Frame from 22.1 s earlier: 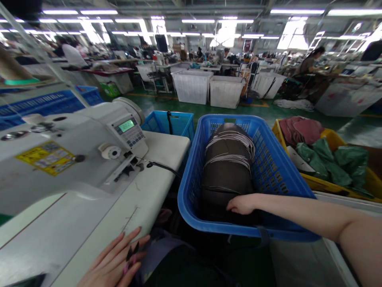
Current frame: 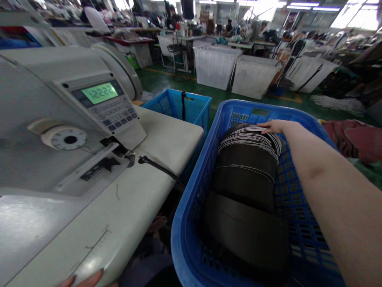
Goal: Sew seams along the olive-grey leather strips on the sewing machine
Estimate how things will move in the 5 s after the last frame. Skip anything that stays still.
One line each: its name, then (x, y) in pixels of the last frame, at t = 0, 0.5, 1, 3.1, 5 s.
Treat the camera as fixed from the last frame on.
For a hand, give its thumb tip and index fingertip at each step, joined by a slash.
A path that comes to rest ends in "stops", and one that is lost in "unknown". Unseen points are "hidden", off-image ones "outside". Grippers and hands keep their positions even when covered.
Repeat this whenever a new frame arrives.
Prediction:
small stack of olive-grey leather strips: (246, 131) (246, 128) (245, 236) (238, 235) (238, 235)
thick stack of olive-grey leather strips: (249, 147) (249, 147) (249, 147) hidden (242, 151)
right hand: (261, 132)/(261, 125) (260, 124)/(259, 122) (270, 228)/(252, 196) unknown

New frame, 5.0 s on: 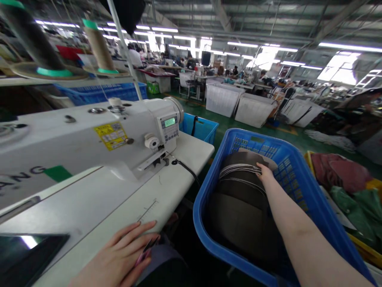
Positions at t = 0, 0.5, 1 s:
thick stack of olive-grey leather strips: (242, 168) (238, 164) (244, 155)
right hand: (260, 158)/(258, 159) (250, 155)/(248, 156) (255, 145)/(257, 143)

